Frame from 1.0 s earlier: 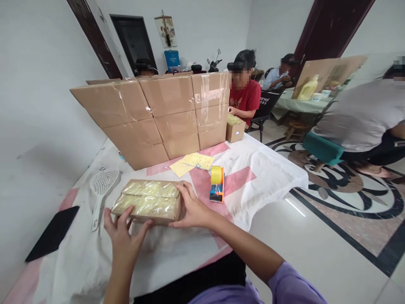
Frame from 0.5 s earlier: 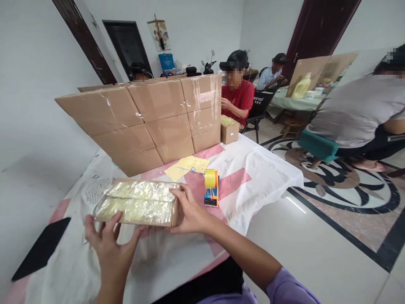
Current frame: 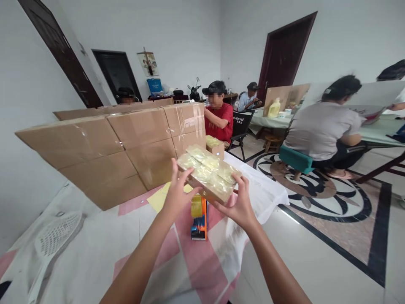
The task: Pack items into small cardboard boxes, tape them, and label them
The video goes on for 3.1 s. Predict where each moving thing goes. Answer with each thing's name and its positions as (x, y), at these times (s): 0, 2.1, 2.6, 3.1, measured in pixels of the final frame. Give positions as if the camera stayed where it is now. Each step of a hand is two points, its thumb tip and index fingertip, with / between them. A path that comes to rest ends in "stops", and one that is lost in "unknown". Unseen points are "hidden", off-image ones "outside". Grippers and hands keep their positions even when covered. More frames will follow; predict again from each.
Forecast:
small cardboard box with yellowish taped top: (208, 174) (224, 160) stops
small cardboard box with yellowish taped top: hidden (97, 166) (97, 168) (34, 203)
right hand: (216, 203)/(232, 174) (66, 171)/(70, 160) (73, 174)/(80, 167) outside

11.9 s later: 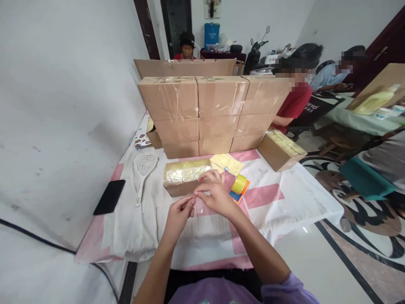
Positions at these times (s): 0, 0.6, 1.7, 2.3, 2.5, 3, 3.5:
small white label: (194, 196) (184, 209) (201, 206) (207, 182) (209, 176) stops
left hand: (195, 199)/(197, 197) (183, 208)/(182, 200) (201, 203)/(201, 207) (177, 173)/(167, 163) stops
right hand: (195, 189)/(194, 194) (190, 164)/(191, 155) (204, 206)/(202, 204) unknown

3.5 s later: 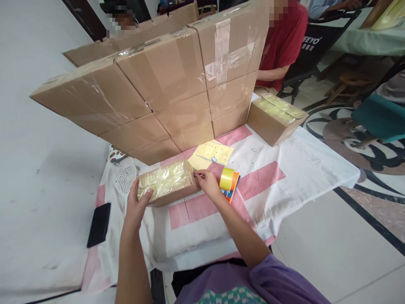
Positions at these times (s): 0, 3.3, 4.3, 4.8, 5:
small cardboard box with yellowish taped top: (167, 182) (167, 183) (164, 184) (162, 185) (155, 184)
right hand: (196, 175)/(193, 176) (196, 175)/(192, 174) (196, 174)/(197, 172) (187, 203)/(190, 164) (180, 206)/(185, 159)

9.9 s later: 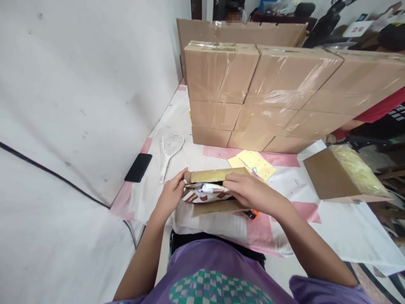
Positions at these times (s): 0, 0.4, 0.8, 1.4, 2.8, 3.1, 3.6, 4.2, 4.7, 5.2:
small cardboard box with yellowish taped top: (216, 192) (224, 188) (222, 190) (223, 176) (230, 189) (230, 189) (230, 189) (224, 184) (219, 182) (215, 184)
white and brown snack packet: (206, 193) (228, 184) (214, 192) (224, 186) hidden hidden hidden hidden hidden hidden
orange and blue tape dispenser with yellow tape: (252, 213) (252, 213) (252, 213) (252, 213) (281, 221) (303, 232) (272, 205) stops
small blue-edged white label: (254, 170) (254, 170) (254, 170) (254, 170) (254, 170) (254, 170) (254, 170) (254, 170) (263, 171) (243, 191)
left hand: (184, 180)/(187, 169) (193, 180)/(197, 179) (194, 178)/(197, 183) (209, 200)/(203, 182) (277, 246)/(271, 255) (249, 234)/(245, 240) (224, 184)/(223, 189) (214, 178)/(201, 171) (207, 177)/(192, 170) (204, 179)/(190, 170)
right hand: (230, 188)/(231, 199) (251, 184)/(252, 194) (229, 189)/(218, 186) (243, 171)/(242, 156) (295, 223)/(279, 230) (340, 244)/(300, 221) (289, 200)/(275, 204) (294, 181)/(289, 181) (263, 173)/(260, 175) (253, 193)/(251, 198)

